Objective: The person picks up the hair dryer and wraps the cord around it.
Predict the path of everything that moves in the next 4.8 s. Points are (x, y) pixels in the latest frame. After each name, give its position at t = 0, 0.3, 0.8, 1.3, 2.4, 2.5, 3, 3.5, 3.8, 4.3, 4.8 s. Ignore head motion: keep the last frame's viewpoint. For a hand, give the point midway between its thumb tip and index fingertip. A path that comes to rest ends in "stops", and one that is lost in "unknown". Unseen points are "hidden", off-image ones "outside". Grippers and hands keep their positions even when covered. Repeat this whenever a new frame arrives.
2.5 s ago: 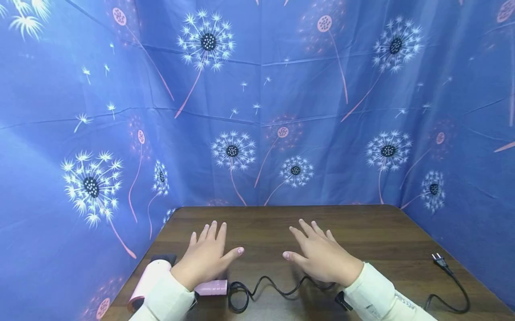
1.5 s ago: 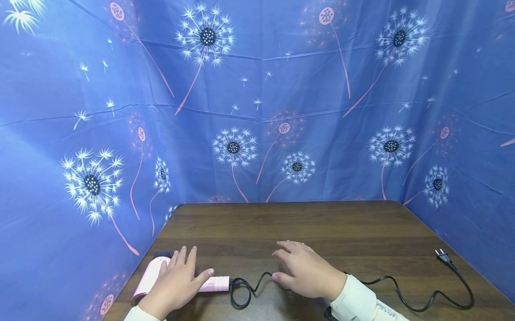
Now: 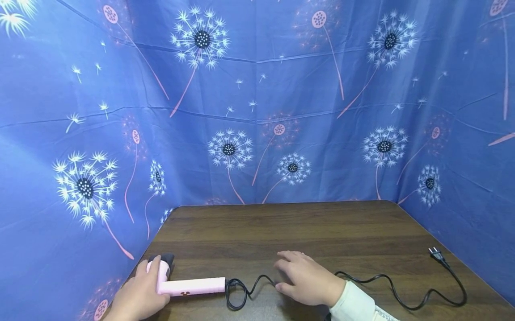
pink hair dryer with black cord: (167, 285) (165, 285) (166, 286) (171, 275) (210, 223) (211, 221) (214, 210) (213, 209) (213, 210) (220, 214) (225, 221)
left hand: (164, 279) (157, 281) (157, 283) (163, 270) (206, 213) (206, 210) (209, 199) (207, 198) (207, 199) (216, 202) (225, 207)
right hand: (280, 281) (280, 283) (281, 287) (283, 284) (288, 233) (289, 230) (293, 228) (305, 237) (315, 234) (315, 224) (317, 250)

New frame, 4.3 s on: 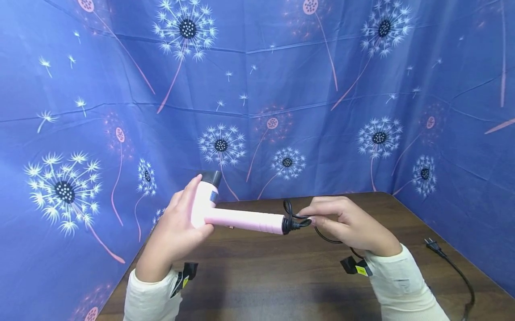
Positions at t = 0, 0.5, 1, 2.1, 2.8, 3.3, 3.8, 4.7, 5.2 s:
pink hair dryer with black cord: (211, 215) (216, 223) (222, 221) (220, 208) (204, 199) (198, 197) (196, 196) (201, 199) (208, 202)
left hand: (208, 201) (217, 206) (221, 204) (214, 194) (198, 186) (188, 184) (185, 184) (185, 190) (193, 191)
right hand: (311, 221) (314, 248) (298, 231) (293, 216) (286, 238) (285, 249) (291, 258) (292, 253) (295, 241)

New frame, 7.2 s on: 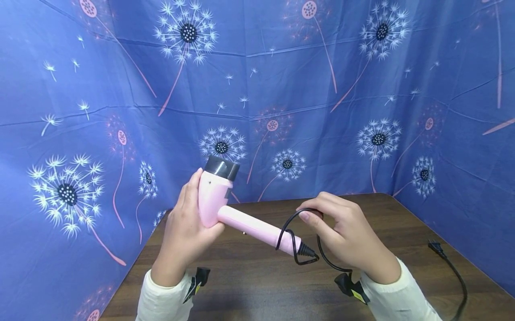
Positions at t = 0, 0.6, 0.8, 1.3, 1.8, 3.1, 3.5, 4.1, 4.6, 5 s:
pink hair dryer with black cord: (224, 214) (226, 214) (226, 214) (225, 212) (223, 209) (215, 203) stops
left hand: (214, 197) (216, 197) (217, 197) (215, 195) (213, 194) (202, 190) stops
right hand: (306, 216) (302, 216) (301, 217) (296, 222) (292, 230) (285, 244) (290, 253) (296, 258) (296, 257) (293, 250)

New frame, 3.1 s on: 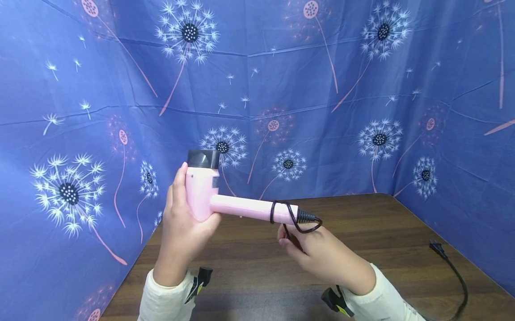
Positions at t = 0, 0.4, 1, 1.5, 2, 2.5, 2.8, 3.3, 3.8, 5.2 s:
pink hair dryer with black cord: (216, 202) (216, 203) (216, 203) (217, 203) (219, 204) (220, 207) (223, 209) (225, 211) stops
left hand: (203, 189) (204, 191) (204, 191) (205, 192) (206, 191) (209, 192) (213, 193) (217, 194) stops
right hand: (286, 244) (291, 253) (297, 258) (298, 257) (295, 250) (297, 243) (299, 242) (303, 242) (302, 240) (300, 228)

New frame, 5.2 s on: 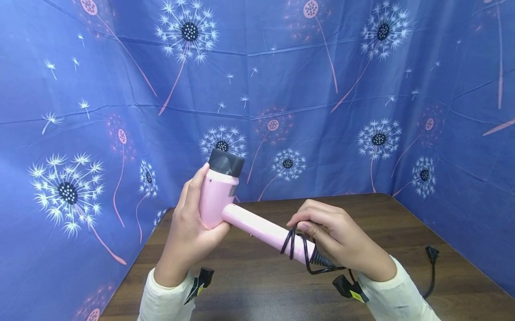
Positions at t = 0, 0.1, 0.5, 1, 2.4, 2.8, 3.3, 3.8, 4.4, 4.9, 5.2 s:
pink hair dryer with black cord: (229, 212) (228, 212) (227, 210) (225, 207) (218, 202) (218, 203) (219, 204) (223, 208) (228, 211) stops
left hand: (221, 195) (220, 195) (218, 193) (214, 192) (206, 190) (206, 191) (208, 191) (213, 194) (219, 196) stops
right hand: (301, 228) (301, 228) (299, 225) (293, 228) (289, 251) (295, 253) (289, 249) (290, 245) (293, 241) (297, 238) (298, 237)

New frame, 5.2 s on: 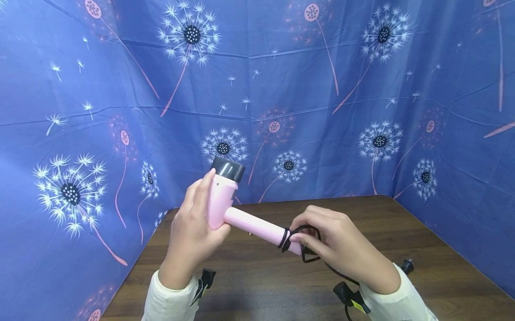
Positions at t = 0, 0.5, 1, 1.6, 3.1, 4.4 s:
pink hair dryer with black cord: (230, 215) (231, 216) (230, 217) (231, 215) (226, 208) (218, 203)
left hand: (223, 199) (224, 200) (223, 200) (224, 200) (216, 194) (205, 190)
right hand: (299, 239) (299, 235) (300, 234) (301, 229) (286, 246) (279, 251)

